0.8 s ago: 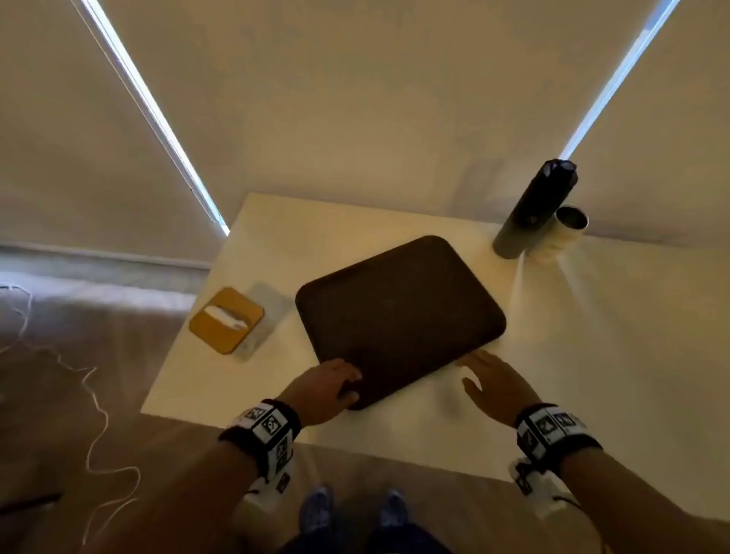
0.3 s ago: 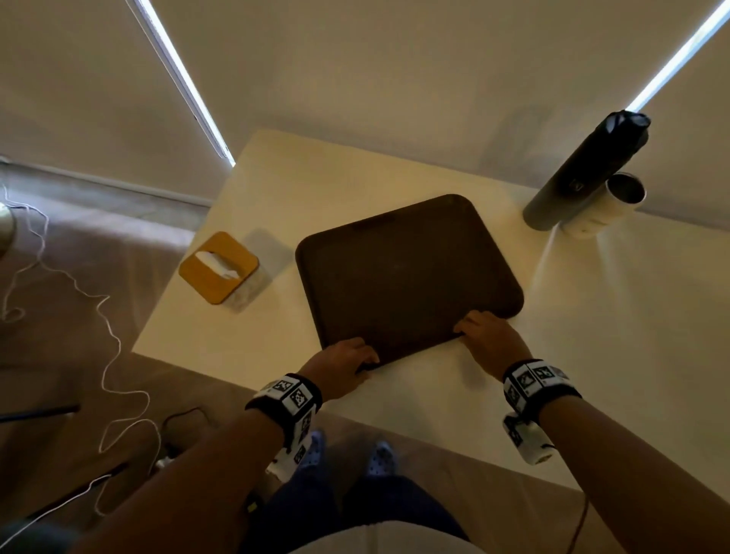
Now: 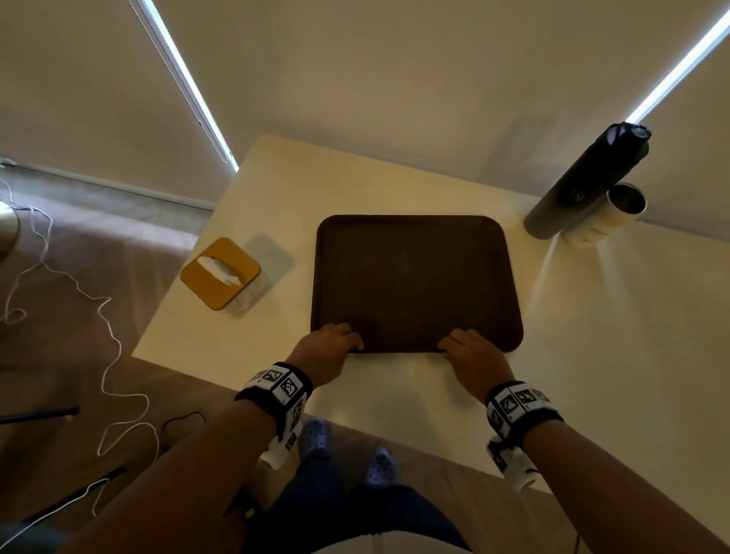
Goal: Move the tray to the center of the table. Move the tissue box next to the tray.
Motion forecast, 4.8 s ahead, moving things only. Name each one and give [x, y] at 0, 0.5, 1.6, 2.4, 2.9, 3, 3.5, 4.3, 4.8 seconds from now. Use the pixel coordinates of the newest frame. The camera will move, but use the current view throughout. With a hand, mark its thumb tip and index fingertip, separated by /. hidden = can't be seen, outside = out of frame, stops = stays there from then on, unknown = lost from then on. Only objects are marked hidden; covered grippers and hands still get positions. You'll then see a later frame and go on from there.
dark brown tray: [415, 282] [416, 256] [406, 228] [414, 229] stops
tissue box with orange-brown lid: [220, 273] [220, 273] [220, 273] [220, 273] [226, 260] [229, 248] [253, 189] [275, 152] [273, 152]
left hand: [340, 351]/[359, 344] [323, 298]/[350, 296] [322, 265]/[340, 264] [212, 283]/[197, 256] [220, 297]/[199, 237] [223, 285]/[204, 225] [247, 220]/[233, 169] [270, 180]/[255, 134] [251, 146]/[250, 140]
right hand: [453, 364]/[444, 353] [435, 336]/[423, 323] [418, 300]/[410, 289] [253, 291]/[261, 256] [242, 282]/[260, 249] [244, 269]/[262, 238] [273, 204]/[285, 184] [294, 165]/[307, 149] [265, 187]/[303, 175]

